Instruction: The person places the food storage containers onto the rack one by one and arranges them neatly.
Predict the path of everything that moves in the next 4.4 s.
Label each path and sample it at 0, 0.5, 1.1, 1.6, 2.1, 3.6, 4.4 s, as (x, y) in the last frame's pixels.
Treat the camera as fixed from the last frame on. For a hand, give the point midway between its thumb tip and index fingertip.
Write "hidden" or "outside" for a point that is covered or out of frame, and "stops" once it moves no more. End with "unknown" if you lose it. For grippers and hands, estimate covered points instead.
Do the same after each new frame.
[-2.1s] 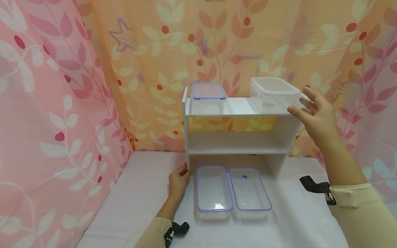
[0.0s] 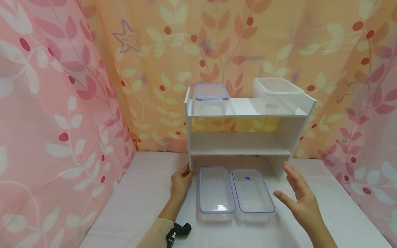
right hand: (280, 182) (276, 192) (267, 200) (264, 205) (261, 208) (260, 206) (266, 203)

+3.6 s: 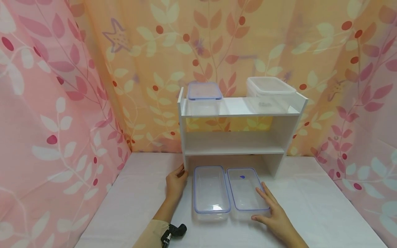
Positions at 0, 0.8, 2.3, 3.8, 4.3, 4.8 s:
clear container with blue-rimmed lid and blue vent: (247, 193) (252, 190) (259, 177) (223, 143) (217, 138) (211, 136)
right hand: (255, 205) (260, 202) (270, 190) (230, 152) (222, 143) (217, 140)

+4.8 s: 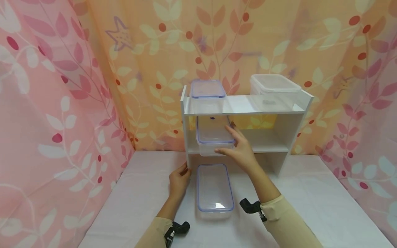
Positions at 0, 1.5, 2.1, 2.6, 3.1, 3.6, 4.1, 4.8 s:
clear container with blue-rimmed lid and blue vent: (215, 134) (207, 134) stops
right hand: (220, 138) (211, 137) (210, 138) (210, 137) (212, 140) (217, 148) (221, 160) (226, 173)

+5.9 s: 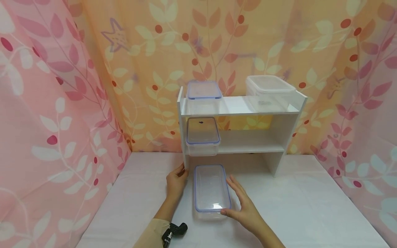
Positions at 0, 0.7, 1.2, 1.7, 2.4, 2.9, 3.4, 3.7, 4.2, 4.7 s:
large clear container with blue-rimmed lid: (212, 191) (212, 191) (212, 192) (212, 191) (212, 191) (213, 192) (214, 191) (218, 193) (227, 195) (239, 192)
right hand: (223, 197) (220, 203) (217, 205) (216, 205) (217, 204) (218, 205) (221, 202) (227, 203) (240, 206) (256, 205)

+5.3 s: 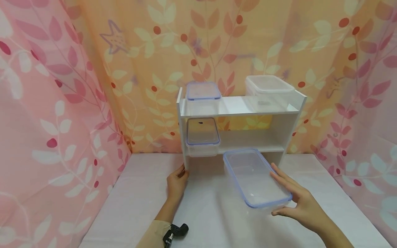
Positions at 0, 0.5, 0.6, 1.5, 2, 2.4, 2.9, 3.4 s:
large clear container with blue-rimmed lid: (255, 182) (268, 169) (271, 166) (274, 145) (269, 138) (266, 137) (263, 135) (263, 134)
right hand: (274, 197) (287, 183) (290, 179) (291, 152) (284, 144) (279, 141) (276, 138) (275, 137)

